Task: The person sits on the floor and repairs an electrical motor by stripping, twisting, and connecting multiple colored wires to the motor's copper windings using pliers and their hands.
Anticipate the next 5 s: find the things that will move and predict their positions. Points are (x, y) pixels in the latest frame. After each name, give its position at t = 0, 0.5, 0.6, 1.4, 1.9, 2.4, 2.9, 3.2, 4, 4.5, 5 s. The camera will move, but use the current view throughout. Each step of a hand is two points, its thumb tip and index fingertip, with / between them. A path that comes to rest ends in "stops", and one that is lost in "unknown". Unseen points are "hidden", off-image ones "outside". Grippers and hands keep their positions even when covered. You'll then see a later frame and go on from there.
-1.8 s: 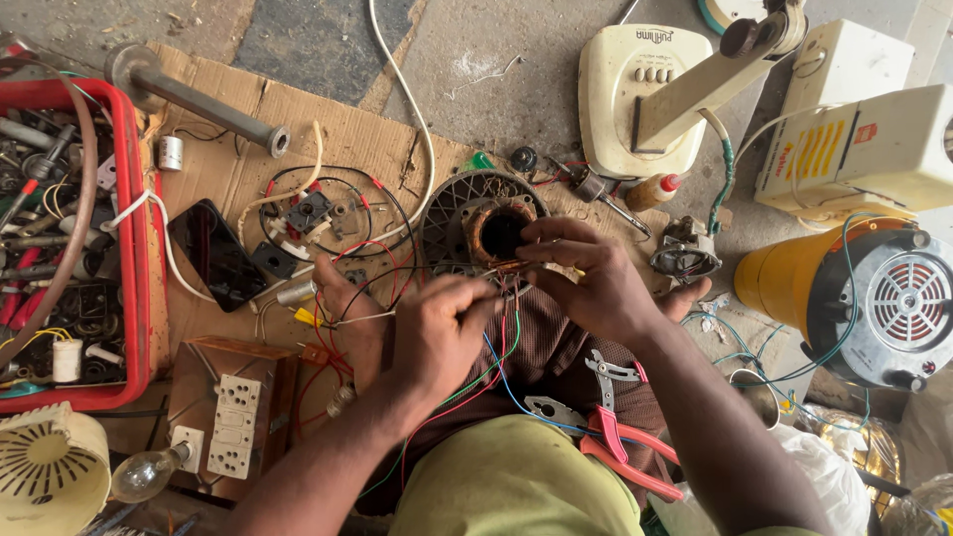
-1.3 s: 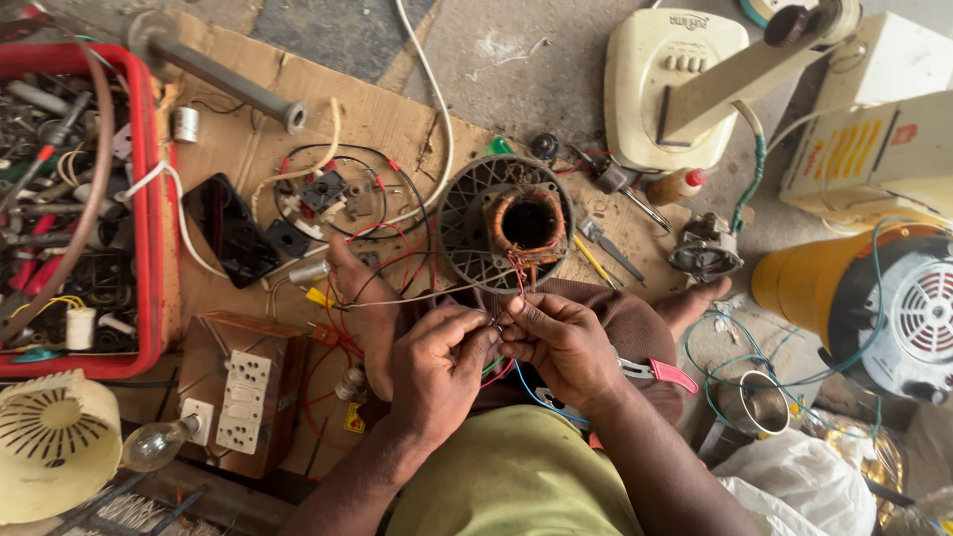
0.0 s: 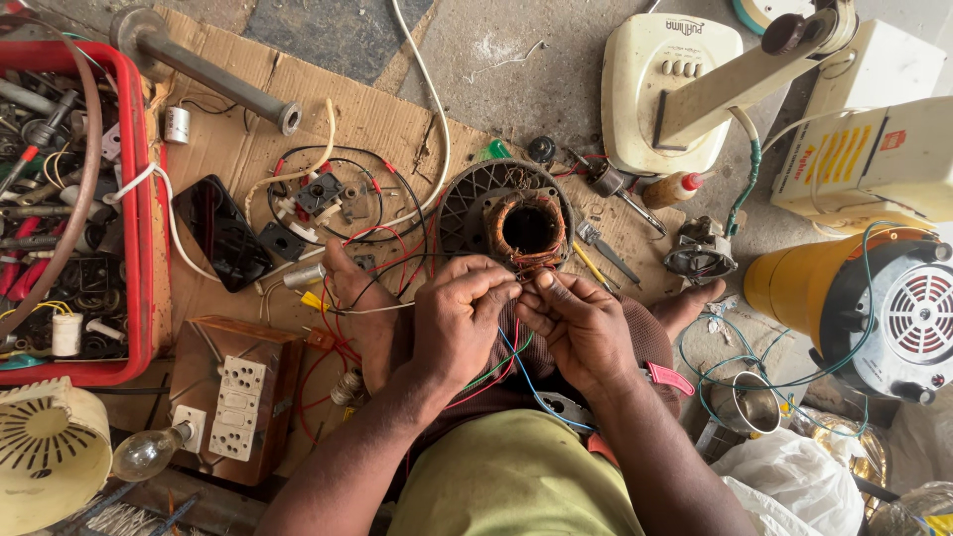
bundle of colored motor lead wires: (511, 342) (517, 327) (517, 327) (517, 325) (518, 325) (519, 327) (523, 327) (520, 331) (521, 319) stops
left hand: (513, 286)/(509, 274) (515, 279)/(507, 271) (515, 277)/(507, 269) (508, 270)/(495, 264) (502, 264)/(495, 244) (524, 271)/(529, 252) (525, 265)/(531, 257) (523, 265)/(529, 257) (517, 314)/(512, 298) (508, 299)/(522, 282) (509, 282)/(523, 277)
right hand: (553, 279)/(534, 278) (555, 277)/(550, 248) (546, 277)/(540, 251) (545, 275)/(540, 249) (543, 271)/(540, 252) (566, 268)/(547, 249) (557, 262)/(546, 248) stops

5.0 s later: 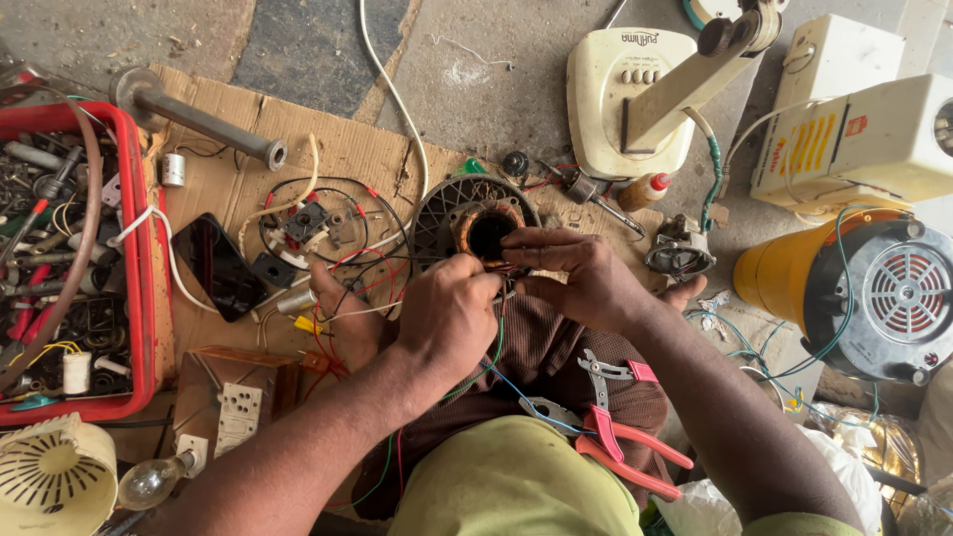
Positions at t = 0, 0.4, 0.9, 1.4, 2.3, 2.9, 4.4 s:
bundle of colored motor lead wires: (497, 328) (494, 338) (491, 344) (489, 342) (465, 352) (450, 353) (457, 294)
left hand: (483, 289)/(496, 283) (479, 274)/(492, 257) (487, 277)/(491, 263) (487, 270)/(495, 262) (487, 269)/(491, 267) (489, 267)/(491, 265) (467, 292)/(452, 256)
right hand: (524, 289)/(507, 255) (517, 278)/(512, 261) (514, 271)/(513, 256) (516, 274)/(513, 257) (515, 290)/(501, 283) (516, 281)/(519, 277) (511, 281)/(500, 272)

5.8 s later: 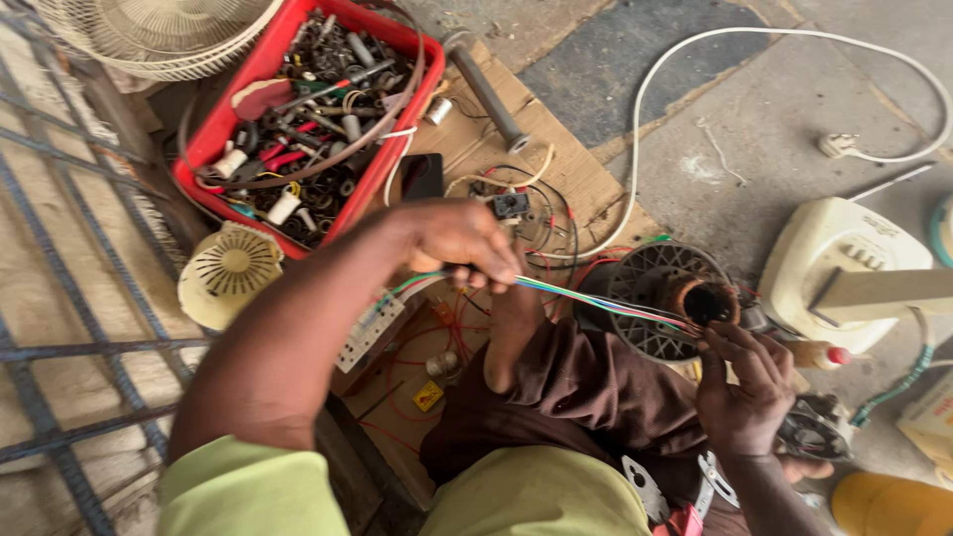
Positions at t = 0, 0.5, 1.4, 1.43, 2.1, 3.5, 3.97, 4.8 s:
bundle of colored motor lead wires: (588, 299) (546, 284) (590, 286) (589, 286) (587, 280) (595, 279) (593, 274) (590, 268)
left hand: (503, 275)/(508, 279) (415, 251)/(419, 253) (279, 46)/(279, 52) (289, 47)/(283, 52) (683, 333)/(709, 321) (689, 336)/(693, 335) (687, 340)/(695, 333) (691, 349)/(699, 328)

